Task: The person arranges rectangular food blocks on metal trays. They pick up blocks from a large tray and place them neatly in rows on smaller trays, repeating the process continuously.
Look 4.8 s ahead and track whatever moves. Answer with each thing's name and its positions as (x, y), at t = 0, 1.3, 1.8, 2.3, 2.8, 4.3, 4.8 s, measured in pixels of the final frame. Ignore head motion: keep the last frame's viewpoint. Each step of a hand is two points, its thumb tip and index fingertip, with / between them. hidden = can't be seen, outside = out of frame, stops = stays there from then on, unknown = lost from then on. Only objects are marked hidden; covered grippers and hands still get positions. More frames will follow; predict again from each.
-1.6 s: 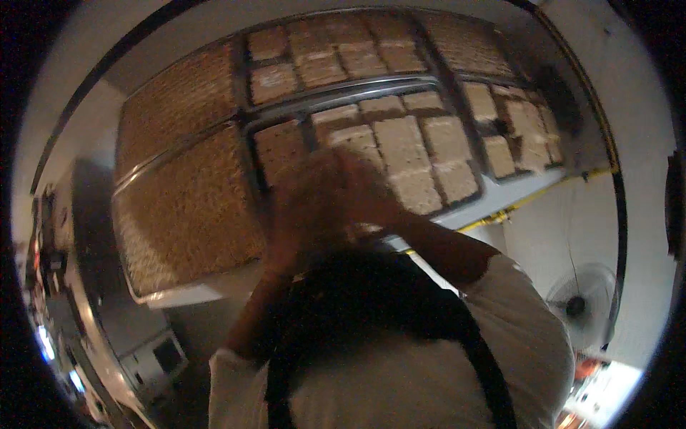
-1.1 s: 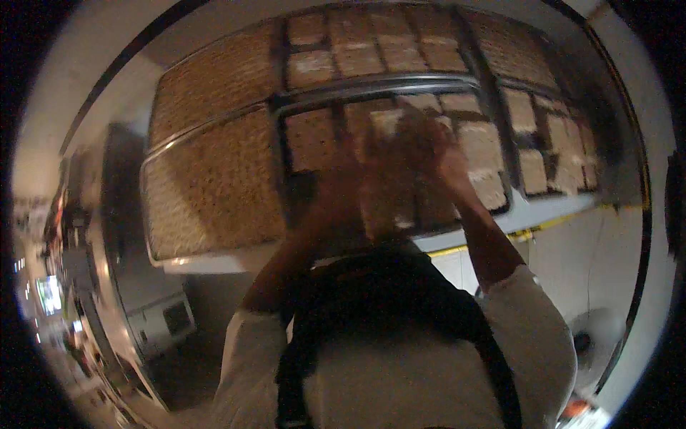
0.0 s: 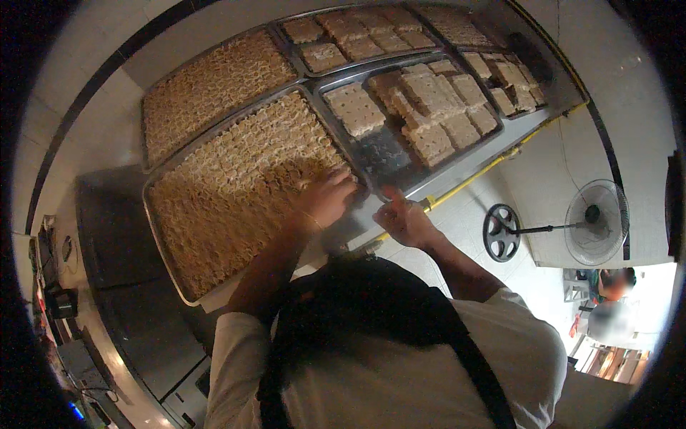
left hand: (341, 199)/(349, 188) (374, 196)/(374, 185) (376, 195)/(375, 187) (371, 194)/(376, 203) (309, 160)/(308, 152) (266, 160)/(256, 125) (267, 155)/(261, 125)
right hand: (377, 220)/(382, 189) (362, 204)/(365, 206) (364, 200)/(364, 193) (352, 190)/(354, 199) (351, 182)/(345, 190) (309, 99)/(275, 98) (264, 124)/(266, 113)

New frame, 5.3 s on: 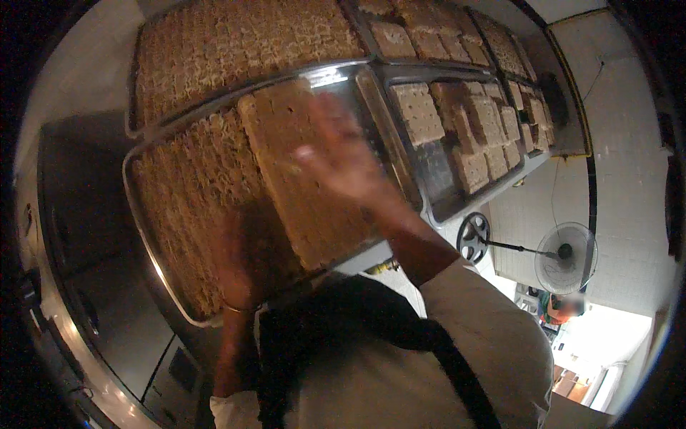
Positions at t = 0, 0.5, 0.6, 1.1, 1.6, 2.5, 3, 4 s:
long tan food slab: (300, 177) (298, 169) (298, 166) (303, 169) (308, 171) (326, 142) (326, 142) (289, 140)
square tan food block: hidden hidden hidden hidden hidden (316, 236) (369, 179) (375, 187)
left hand: (259, 241)/(241, 212) (278, 224)/(261, 208) (274, 213)/(263, 201) (288, 210)/(279, 199) (289, 207)/(288, 199) (308, 251)/(279, 217) (359, 154)/(362, 135) (260, 147)/(258, 150)
right hand: (304, 157)/(321, 105) (343, 189)/(349, 168) (335, 189)/(338, 180) (333, 186)/(318, 192) (335, 198)/(320, 194) (345, 226)/(332, 207) (392, 207)/(394, 184) (305, 124)/(297, 139)

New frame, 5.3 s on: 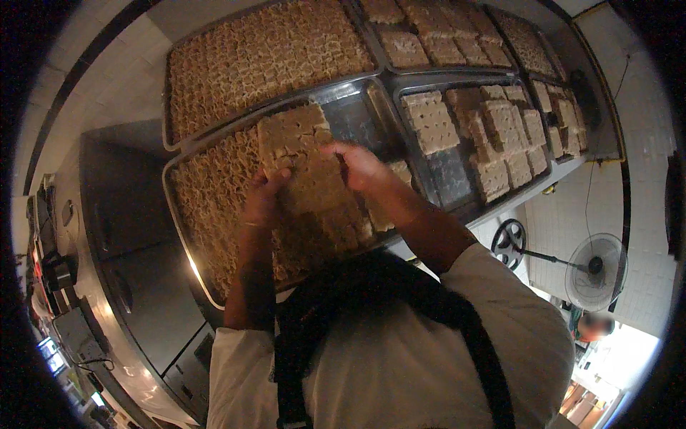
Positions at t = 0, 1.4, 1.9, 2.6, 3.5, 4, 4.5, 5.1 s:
long tan food slab: (303, 156) (298, 149) (294, 137) (294, 137) (285, 132) (376, 148) stops
square tan food block: hidden (318, 186) (311, 194) (363, 117) (354, 107) stops
left hand: (282, 168)/(287, 161) (286, 180)/(281, 162) (289, 199)/(280, 178) (355, 104)/(348, 88) (263, 143)/(263, 139) (361, 116)/(354, 105) (325, 138)/(322, 121) (265, 207)/(253, 182)
right hand: (318, 148)/(310, 151) (316, 131)/(300, 148) (327, 138)/(308, 155) (353, 144)/(351, 132) (282, 141)/(280, 148) (363, 165)/(355, 167) (371, 183)/(368, 172) (341, 242)/(352, 199)

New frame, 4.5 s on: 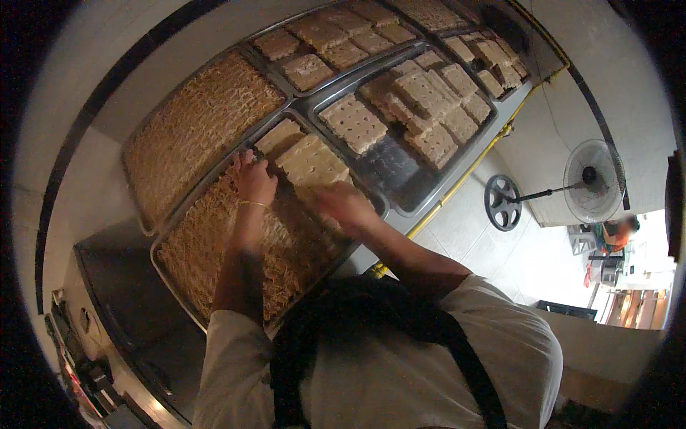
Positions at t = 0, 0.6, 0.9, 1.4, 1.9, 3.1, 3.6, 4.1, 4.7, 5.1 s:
long tan food slab: hidden (271, 218) (271, 218) (271, 218) (271, 218) (271, 218) (276, 224) (279, 225) (274, 217) (245, 236)
left hand: (272, 178)/(265, 165) (242, 256)/(224, 238) (243, 264)/(224, 249) (243, 265)/(224, 248) (302, 264)/(294, 245) (236, 253)/(219, 240) (234, 250)/(216, 238) (229, 220)/(210, 196) (240, 228)/(214, 196) (223, 231)/(199, 207)
right hand: (322, 200)/(318, 192) (313, 261)/(309, 221) (311, 240)/(319, 211) (309, 239)/(306, 231) (326, 245)/(319, 230) (313, 241)/(324, 205) (306, 234)/(294, 229) (313, 192)/(273, 196) (260, 165)/(241, 167) (210, 224)/(213, 178)

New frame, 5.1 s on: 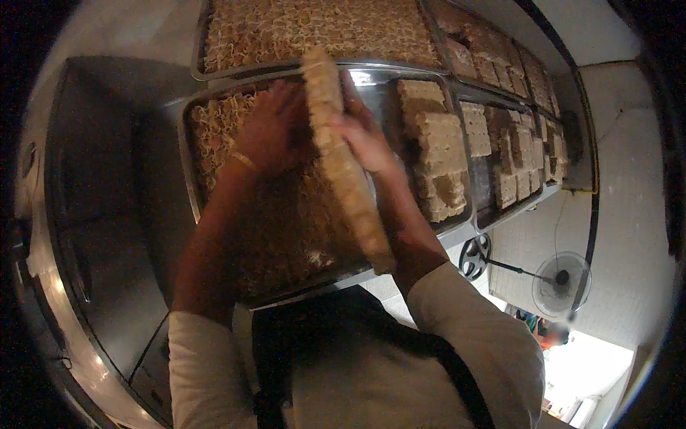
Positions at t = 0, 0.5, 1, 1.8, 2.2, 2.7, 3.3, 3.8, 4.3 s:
long tan food slab: (345, 161) (311, 175) (306, 167) (310, 166) (312, 164) (310, 146) stops
square tan food block: hidden hidden hidden hidden hidden (328, 230) (331, 243) (382, 200) (403, 199)
left hand: (305, 136)/(296, 89) (266, 251)/(253, 226) (281, 218)/(273, 214) (293, 216)/(292, 213) (299, 219)/(295, 209) (295, 223)/(291, 204) (281, 238)/(282, 225) (365, 243)/(349, 225) (395, 225)/(401, 187)
right hand: (328, 120)/(343, 73) (369, 135)/(380, 108) (343, 203)/(335, 196) (339, 203)/(323, 199) (337, 203)/(322, 198) (346, 195)/(324, 198) (349, 237)/(336, 212) (372, 187)/(353, 158) (451, 199)/(461, 173)

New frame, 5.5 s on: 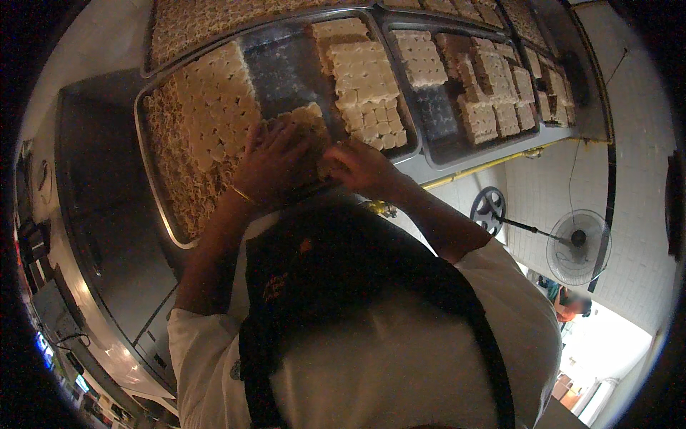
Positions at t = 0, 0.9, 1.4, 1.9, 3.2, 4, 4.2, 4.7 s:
left hand: (306, 172)/(309, 139) (306, 144)/(314, 119) (301, 135)/(323, 112) (307, 148)/(321, 117) (293, 149)/(326, 111) (306, 145)/(315, 114) (303, 149)/(316, 113) (324, 160)/(321, 111)
right hand: (331, 172)/(329, 157) (343, 157)/(352, 155) (333, 163)/(341, 153) (339, 163)/(342, 153) (326, 163)/(345, 146) (334, 169)/(328, 161) (339, 171)/(341, 161) (336, 167)/(344, 156)

